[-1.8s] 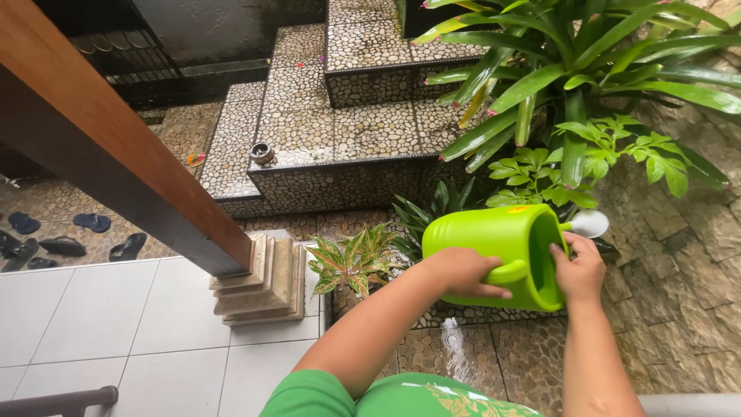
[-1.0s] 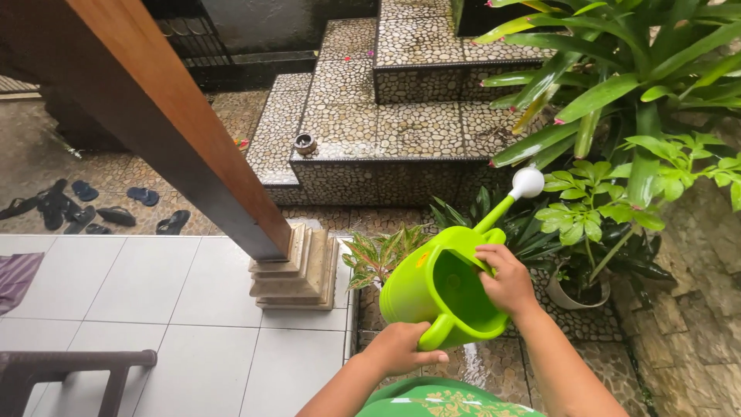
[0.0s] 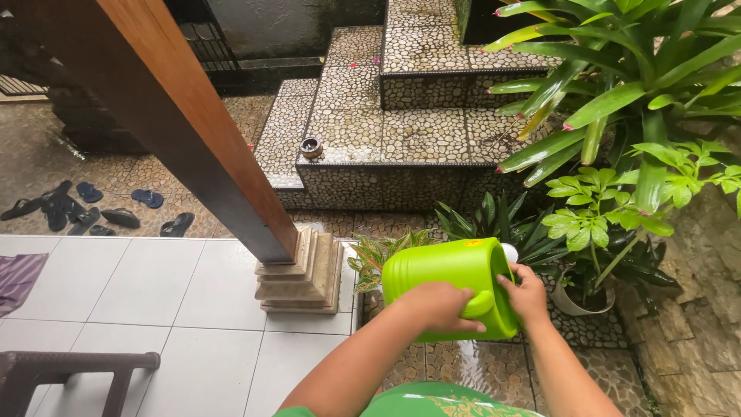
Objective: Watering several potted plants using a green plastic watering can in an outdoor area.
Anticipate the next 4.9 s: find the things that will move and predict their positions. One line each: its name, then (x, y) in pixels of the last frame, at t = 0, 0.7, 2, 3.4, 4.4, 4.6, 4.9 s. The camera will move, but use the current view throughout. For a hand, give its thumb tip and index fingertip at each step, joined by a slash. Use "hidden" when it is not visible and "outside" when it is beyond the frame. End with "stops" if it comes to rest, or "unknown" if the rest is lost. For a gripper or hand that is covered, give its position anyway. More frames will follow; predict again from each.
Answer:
green plastic watering can: (452, 290) (409, 284) (343, 303) (431, 251) (452, 276) (457, 278) (475, 277)
left hand: (484, 331)/(465, 306) (406, 361)/(393, 357) (377, 332)/(360, 320) (436, 291)/(424, 282) (447, 306)/(440, 296) (452, 320)/(434, 313) (458, 336)/(444, 329)
right hand: (499, 275)/(505, 266) (435, 273)/(426, 259) (393, 281)/(389, 272) (485, 233)/(481, 222) (497, 259)/(501, 250) (494, 268)/(498, 246) (521, 284)/(522, 249)

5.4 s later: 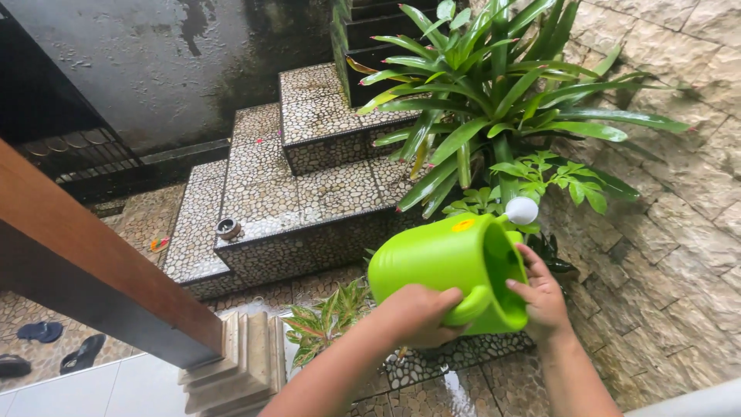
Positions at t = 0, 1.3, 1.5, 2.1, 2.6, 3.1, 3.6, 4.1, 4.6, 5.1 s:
green plastic watering can: (449, 273) (439, 306) (412, 318) (348, 316) (375, 314) (387, 321) (352, 337) (277, 363) (244, 385) (269, 372)
left hand: (466, 328)/(450, 311) (423, 348)/(414, 336) (390, 381)/(391, 372) (348, 365)/(332, 363) (395, 341)/(377, 326) (390, 354)/(376, 342) (334, 406)/(336, 400) outside (270, 411)/(250, 387) (299, 412)/(277, 395)
right hand: (507, 282)/(517, 245) (477, 307)/(487, 270) (432, 321)/(433, 280) (389, 301)/(388, 262) (425, 303)/(428, 272) (438, 312)/(443, 278) (365, 326)/(361, 289) (299, 339)/(287, 304) (288, 348)/(284, 313) (314, 347)/(313, 311)

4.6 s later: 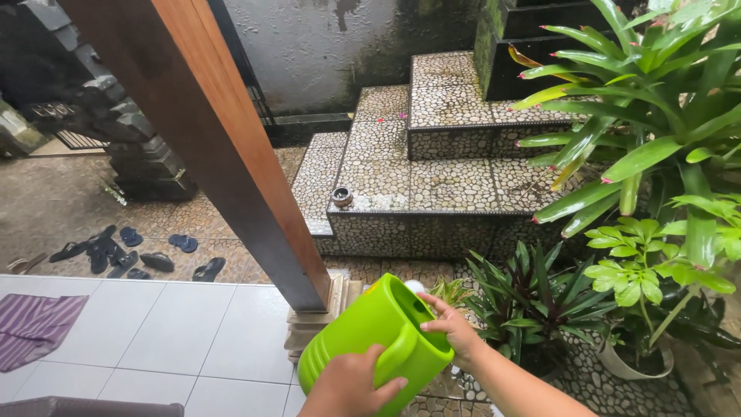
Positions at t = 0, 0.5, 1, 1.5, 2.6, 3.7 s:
green plastic watering can: (376, 347) (398, 344) (471, 353) (480, 335) (507, 323) (612, 345)
left hand: (403, 382)/(381, 352) (428, 394)/(404, 368) outside/(449, 388) (468, 388)/(446, 399) (544, 364)/(539, 340) (581, 398)/(592, 390)
right hand: (421, 328)/(417, 293) (444, 335)/(443, 299) (499, 348)/(485, 309) (509, 333)/(495, 296) (553, 341)/(567, 312) (664, 364)/(663, 315)

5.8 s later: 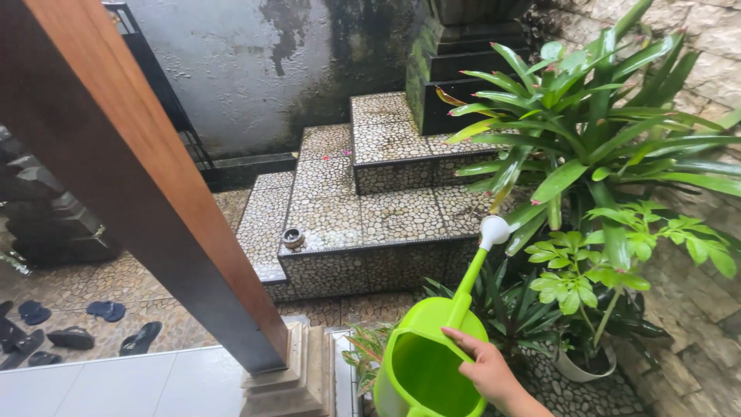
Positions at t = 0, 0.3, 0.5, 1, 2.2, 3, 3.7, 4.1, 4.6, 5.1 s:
green plastic watering can: (431, 361) (400, 364) (393, 357) (385, 348) (327, 357) (306, 362) (329, 361) (381, 355) (406, 343) (422, 331)
right hand: (466, 369)/(443, 329) (442, 359)/(436, 316) (440, 359)/(439, 316) (436, 368)/(444, 327) (363, 354)/(352, 314) (356, 373)/(365, 330) (382, 375)/(387, 331) (410, 348)/(402, 322) (452, 337)/(446, 312) (472, 339)/(484, 319)

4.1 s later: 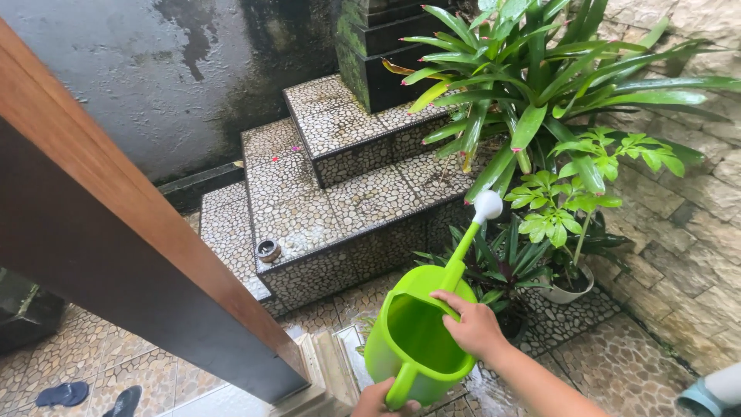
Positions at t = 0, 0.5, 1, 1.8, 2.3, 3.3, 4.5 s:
green plastic watering can: (419, 334) (443, 314) (453, 297) (475, 307) (548, 321) (635, 272) (585, 307)
left hand: (417, 405)/(407, 395) (451, 375)/(444, 362) (473, 337)/(462, 326) (509, 337)/(498, 325) (552, 377)/(539, 368) (699, 309)/(660, 287) (584, 351)/(573, 346)
right hand: (449, 317)/(432, 295) (483, 294)/(469, 272) (498, 290)/(502, 268) (518, 305)/(519, 282) (580, 297)/(566, 279) (672, 253)/(673, 227) (606, 277)/(589, 261)

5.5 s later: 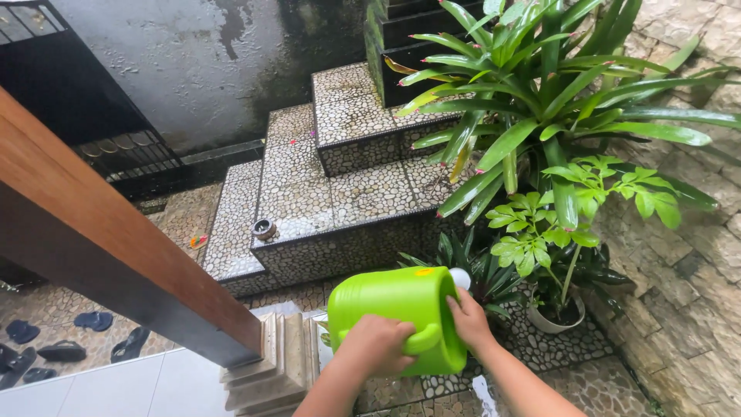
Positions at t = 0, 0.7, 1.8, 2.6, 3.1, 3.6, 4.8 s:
green plastic watering can: (397, 320) (408, 329) (298, 378) (300, 371) (350, 361) (382, 354) (398, 328)
left hand: (412, 359)/(398, 343) (409, 343)/(398, 330) outside (323, 382)/(302, 369) (326, 395)/(305, 389) (354, 409)/(353, 395) (396, 344)/(399, 320)
right hand: (449, 296)/(445, 283) (470, 303)/(455, 303) (347, 316)/(329, 321) (348, 318)/(348, 330) (404, 322)/(393, 320) (417, 322)/(397, 319) (450, 291)/(451, 305)

